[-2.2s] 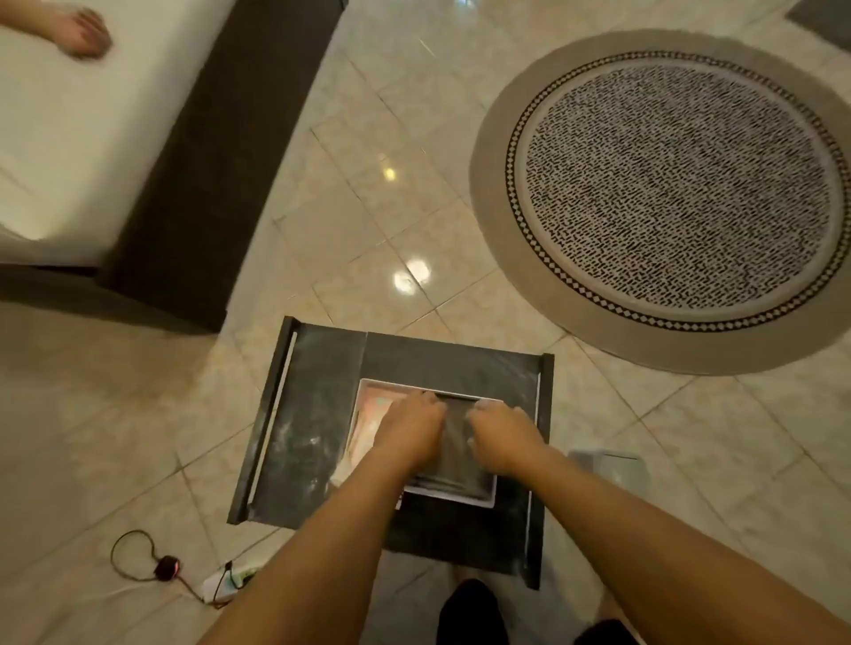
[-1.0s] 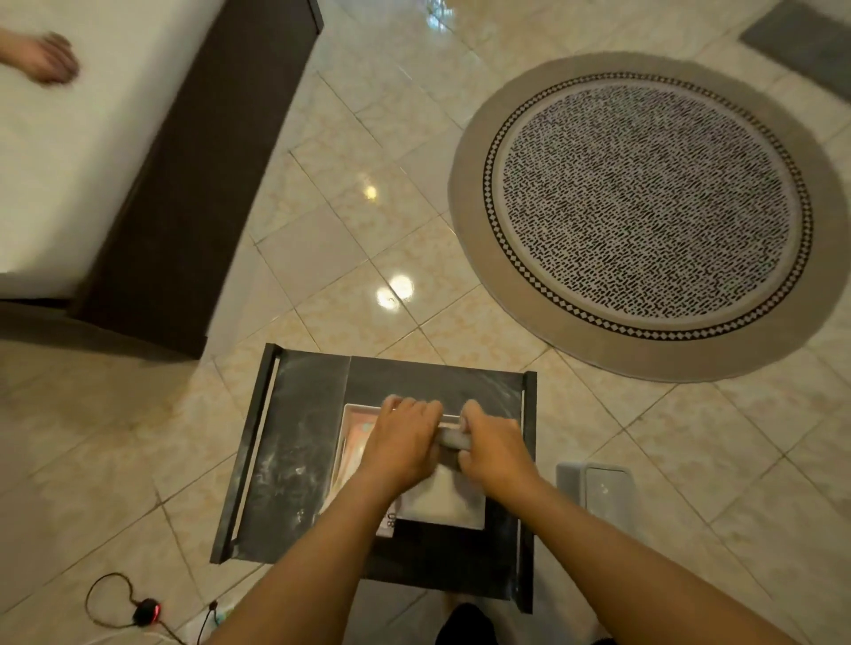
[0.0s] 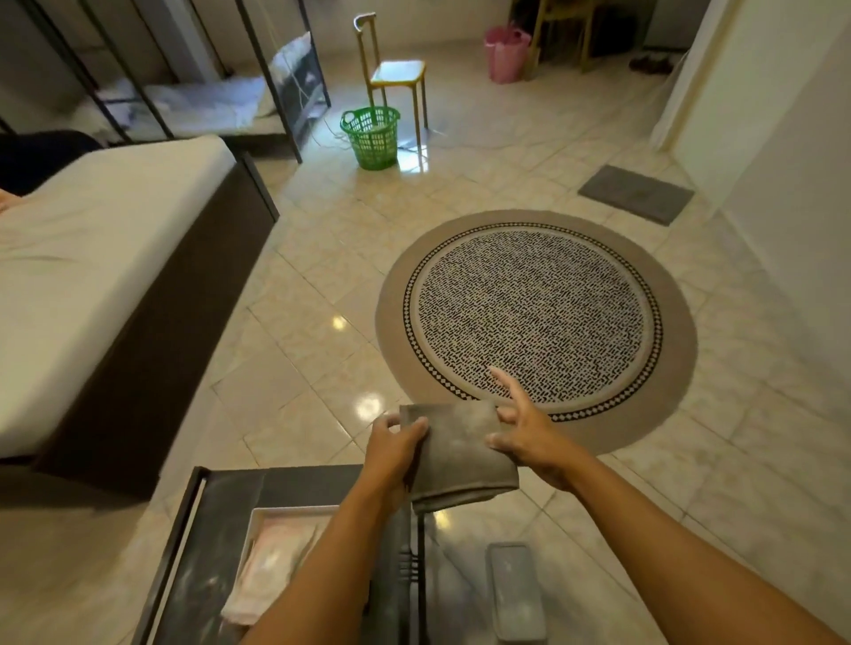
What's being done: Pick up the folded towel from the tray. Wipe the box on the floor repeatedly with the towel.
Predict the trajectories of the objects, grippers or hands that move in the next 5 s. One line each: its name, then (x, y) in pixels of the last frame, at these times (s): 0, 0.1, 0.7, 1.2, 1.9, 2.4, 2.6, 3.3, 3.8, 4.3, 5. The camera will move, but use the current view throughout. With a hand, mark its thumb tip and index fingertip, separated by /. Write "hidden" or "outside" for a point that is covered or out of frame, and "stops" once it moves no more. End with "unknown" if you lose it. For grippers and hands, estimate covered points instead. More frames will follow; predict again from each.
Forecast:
folded gray towel: (459, 453) (479, 466) (494, 513) (501, 562) outside (515, 615) (514, 604) (508, 608) stops
left hand: (426, 420)/(409, 417) (449, 445)/(423, 421) (483, 522)/(471, 480) (495, 583)/(476, 529) outside/(475, 617) (506, 631)/(490, 577) (505, 620)/(491, 567) (531, 610)/(523, 570) (529, 608)/(525, 572) (529, 601)/(523, 565) (525, 602)/(518, 567)
right hand: (487, 451)/(482, 376) (507, 459)/(488, 414) (520, 530)/(500, 488) (532, 579)/(508, 533) outside/(512, 628) (537, 633)/(522, 581) (531, 617)/(521, 571) (534, 598)/(532, 558) (536, 602)/(529, 560) stops

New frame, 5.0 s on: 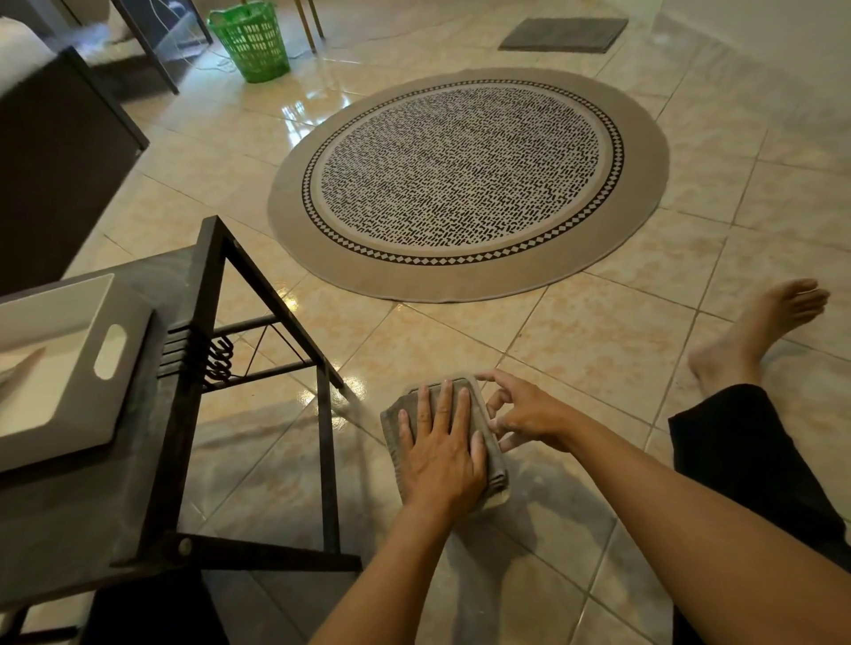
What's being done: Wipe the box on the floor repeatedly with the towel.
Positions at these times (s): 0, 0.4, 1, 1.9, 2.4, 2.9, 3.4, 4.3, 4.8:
folded gray towel: (444, 442) (442, 442) (441, 432) (433, 443) (440, 464) (449, 452) (450, 459) (444, 458) (445, 480)
left hand: (477, 428)/(458, 381) (475, 428)/(454, 381) (474, 415)/(457, 369) (463, 421)/(441, 377) (478, 455)/(453, 404) (485, 437)/(475, 389) (490, 447)/(476, 395) (481, 440)/(461, 392) (485, 463)/(459, 413)

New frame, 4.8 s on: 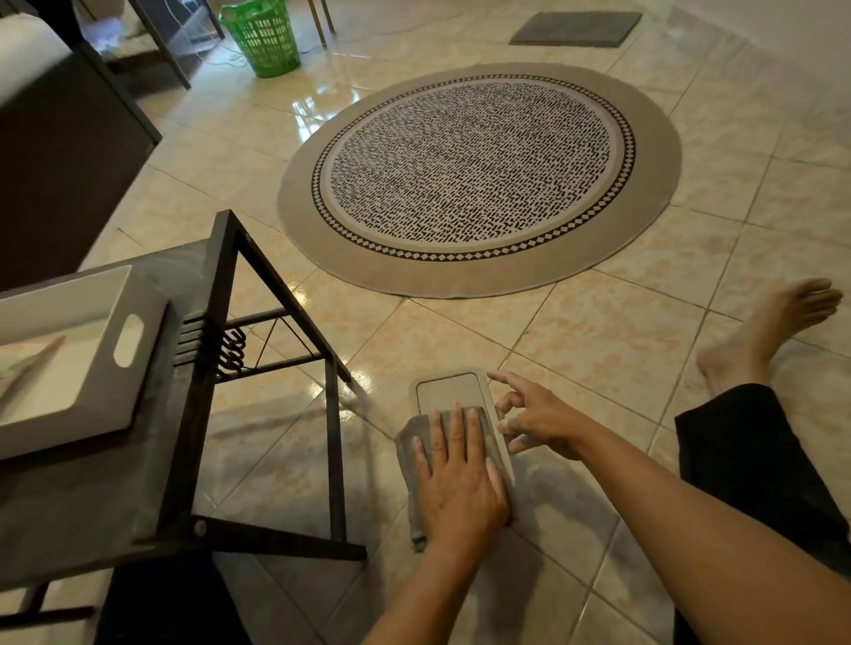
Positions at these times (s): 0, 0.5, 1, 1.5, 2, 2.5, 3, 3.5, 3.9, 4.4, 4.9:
folded gray towel: (451, 473) (443, 457) (435, 456) (428, 437) (425, 439) (432, 450) (437, 448) (433, 448) (453, 439) (447, 438) (440, 436)
gray lidded plastic box: (461, 442) (466, 437) (463, 433) (457, 437) (447, 439) (446, 440) (445, 441) (443, 439) stops
left hand: (490, 457)/(465, 408) (478, 437)/(461, 389) (480, 445)/(473, 394) (467, 427)/(456, 380) (468, 426)/(464, 380) (471, 434)/(451, 388) (475, 430)/(456, 385) (472, 429)/(449, 383) (493, 426)/(480, 380) (480, 417)/(464, 372) (472, 416)/(455, 372)
right hand: (503, 431)/(487, 373) (508, 403)/(519, 364) (494, 379)/(464, 362) (508, 414)/(486, 381) (504, 420)/(484, 383) (504, 419)/(485, 385) (505, 421)/(486, 387) (502, 422)/(483, 383) stops

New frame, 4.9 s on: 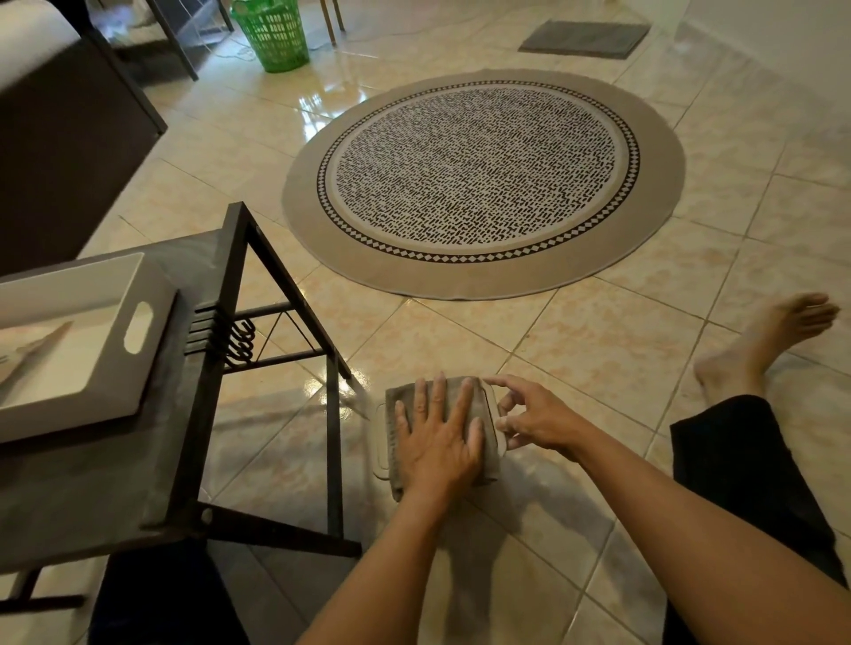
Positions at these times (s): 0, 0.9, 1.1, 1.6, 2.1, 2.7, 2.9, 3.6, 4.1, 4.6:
folded gray towel: (441, 435) (432, 451) (454, 439) (431, 451) (407, 449) (425, 446) (428, 441) (442, 448) (449, 451) (450, 444)
gray lidded plastic box: (439, 435) (439, 434) (438, 435) (437, 431) (438, 430) (443, 429) (452, 433) (463, 456) (470, 459) (466, 450)
left hand: (474, 417)/(459, 372) (475, 444)/(464, 396) (500, 435)/(494, 387) (472, 441)/(454, 396) (440, 427)/(408, 389) (464, 433)/(442, 388) (467, 422)/(444, 379) (471, 421)/(452, 377) (481, 425)/(468, 381) (481, 419)/(464, 376)
right hand: (504, 424)/(483, 379) (504, 429)/(483, 379) (505, 433)/(481, 379) (502, 427)/(482, 379) (501, 429)/(484, 376) (474, 378)/(455, 374) (490, 391)/(471, 377) (500, 427)/(487, 380) (498, 421)/(472, 385) (492, 411)/(474, 377)

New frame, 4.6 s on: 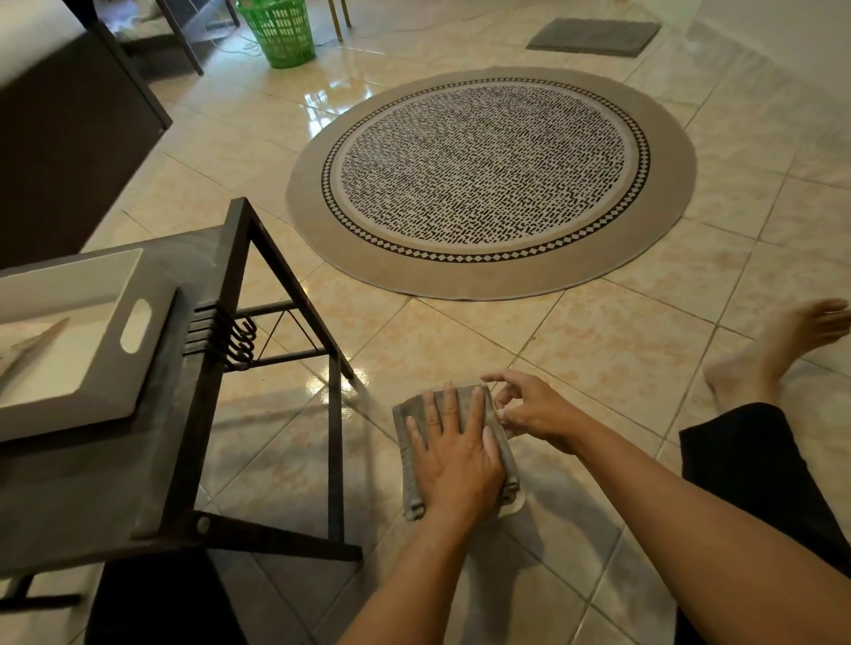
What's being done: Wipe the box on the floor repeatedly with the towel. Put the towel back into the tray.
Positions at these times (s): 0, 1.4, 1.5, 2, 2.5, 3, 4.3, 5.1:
folded gray towel: (455, 450) (459, 451) (455, 438) (458, 444) (449, 464) (457, 435) (170, 303) (67, 340)
gray lidded plastic box: (471, 455) (469, 446) (470, 445) (470, 444) (466, 444) (469, 441) (452, 456) (452, 456)
left hand: (487, 424)/(470, 380) (499, 432)/(493, 386) (493, 417)/(489, 373) (493, 420)/(478, 376) (478, 443)/(459, 397) (493, 408)/(478, 363) (113, 270)/(76, 254) (85, 328)/(76, 284)
right hand: (498, 416)/(480, 381) (510, 427)/(482, 376) (510, 428)/(482, 377) (511, 427)/(483, 377) (503, 426)/(484, 377) (513, 426)/(483, 377) (240, 311)/(202, 258) (14, 286)/(29, 239)

